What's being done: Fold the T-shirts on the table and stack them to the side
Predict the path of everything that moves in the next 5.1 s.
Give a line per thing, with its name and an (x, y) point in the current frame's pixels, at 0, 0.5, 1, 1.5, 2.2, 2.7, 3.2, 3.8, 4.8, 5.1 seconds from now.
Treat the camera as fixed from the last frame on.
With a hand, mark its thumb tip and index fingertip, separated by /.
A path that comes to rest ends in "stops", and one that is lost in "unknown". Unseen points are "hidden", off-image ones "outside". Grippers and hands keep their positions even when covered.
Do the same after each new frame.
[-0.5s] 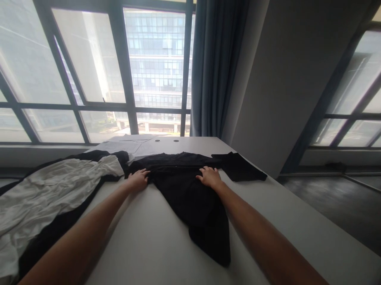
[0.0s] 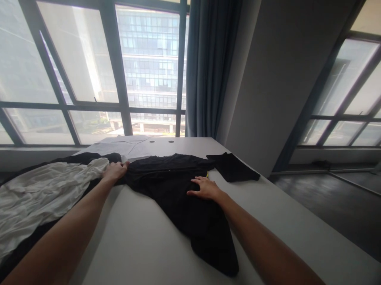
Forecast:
black T-shirt with yellow and white print: (177, 192) (179, 191) (176, 192) (175, 188) (179, 181) (178, 185) (175, 185) (180, 180) (165, 215) (169, 214)
left hand: (132, 167)/(124, 167) (132, 162)/(132, 160) (151, 180)/(147, 173) (151, 175)/(144, 170) (150, 183)/(147, 180) (168, 217)/(170, 207) (183, 197)/(181, 189) (180, 207)/(181, 191) (139, 217)/(138, 200) (136, 226)/(139, 203)
right hand: (187, 194)/(191, 181) (186, 193)/(191, 181) (185, 190)/(191, 181) (187, 183)/(190, 180) (188, 185)/(191, 187) (199, 216)/(190, 211) (203, 188)/(198, 180) (217, 176)/(214, 173) (201, 216)/(199, 194) (214, 229)/(209, 197)

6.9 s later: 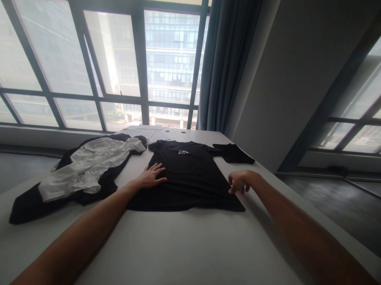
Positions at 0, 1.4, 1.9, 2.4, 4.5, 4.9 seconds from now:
left hand: (166, 179)/(165, 168) (148, 142)/(147, 144) unknown
right hand: (227, 189)/(228, 181) (202, 162)/(202, 159) (202, 161)/(202, 159) (202, 161)/(202, 159) (198, 137)/(200, 135) (182, 146)/(183, 148)

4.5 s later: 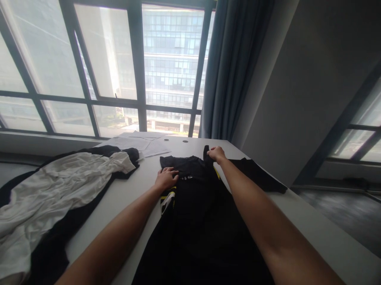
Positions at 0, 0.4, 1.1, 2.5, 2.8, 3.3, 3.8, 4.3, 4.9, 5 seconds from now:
black T-shirt with yellow and white print: (193, 214) (188, 213) (189, 213) (185, 213) (185, 213) (183, 213) (184, 213) (187, 223) (192, 246) (192, 245)
left hand: (178, 175)/(178, 172) (174, 170)/(174, 163) (174, 173)/(177, 171) (184, 174)/(178, 166) (183, 170)/(177, 162) (179, 177)/(175, 168) unknown
right hand: (205, 152)/(208, 149) (184, 166)/(186, 167) (194, 171)/(194, 164) (183, 175)/(189, 168) (183, 173)/(190, 166) (187, 175)/(193, 168) (199, 197)/(202, 189) (214, 241)/(220, 226) (241, 263)/(236, 239) (244, 265)/(238, 242)

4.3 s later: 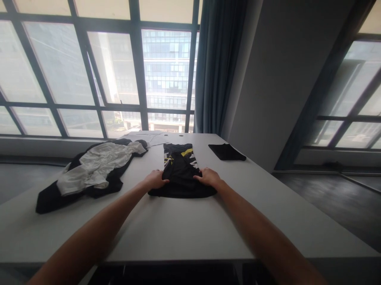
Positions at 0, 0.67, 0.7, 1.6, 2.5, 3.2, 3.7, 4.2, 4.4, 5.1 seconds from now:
black T-shirt with yellow and white print: (180, 170) (182, 173) (182, 173) (181, 172) (181, 173) (181, 174) (181, 173) (180, 167) (180, 166) (182, 178)
left hand: (169, 181)/(165, 175) (165, 198)/(165, 187) (164, 197)/(164, 187) (175, 180)/(177, 179) (175, 196)/(175, 184) (172, 184)/(171, 174) (158, 202)/(167, 191) (167, 189)/(172, 184) (166, 182)/(166, 183) (164, 178)/(169, 177)
right hand: (194, 176)/(200, 173) (204, 178)/(204, 172) (205, 178)/(205, 173) (193, 179)/(189, 176) (191, 195)/(189, 180) (185, 182)/(187, 174) (205, 188)/(195, 183) (197, 172)/(197, 174) (199, 176)/(200, 177) (202, 176)/(197, 175)

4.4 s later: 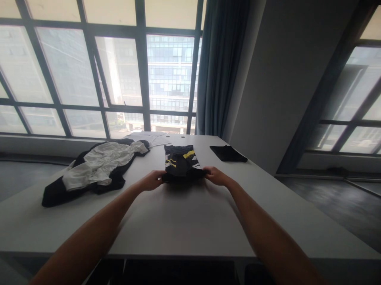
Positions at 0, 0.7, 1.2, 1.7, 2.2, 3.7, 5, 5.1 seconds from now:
black T-shirt with yellow and white print: (182, 165) (184, 177) (184, 173) (184, 178) (184, 178) (184, 169) (180, 177) (180, 177)
left hand: (168, 181)/(168, 181) (167, 176)/(172, 176) (168, 166)/(169, 160) (178, 195)/(178, 181) (178, 200)/(180, 181) (174, 180)/(173, 179) (179, 185)/(178, 177) (179, 186)/(177, 177)
right hand: (201, 175)/(201, 177) (203, 175)/(198, 174) (201, 163)/(200, 164) (194, 175)/(196, 170) (200, 169)/(197, 167) (200, 166)/(200, 167) (192, 176)/(199, 177) (191, 177)/(198, 178)

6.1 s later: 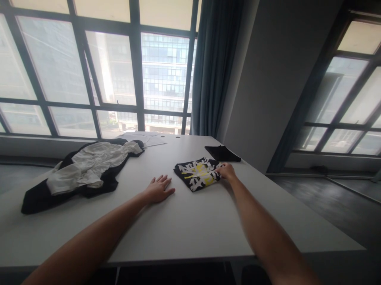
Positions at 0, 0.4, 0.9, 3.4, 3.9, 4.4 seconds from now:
black T-shirt with yellow and white print: (198, 175) (215, 172) (193, 159) (223, 151) stops
white T-shirt: (91, 164) (91, 164) (91, 164) (183, 190) stops
left hand: (175, 190)/(172, 180) (175, 190)/(172, 181) (175, 188)/(174, 182) (159, 172)/(158, 167) (163, 170)/(156, 173) unknown

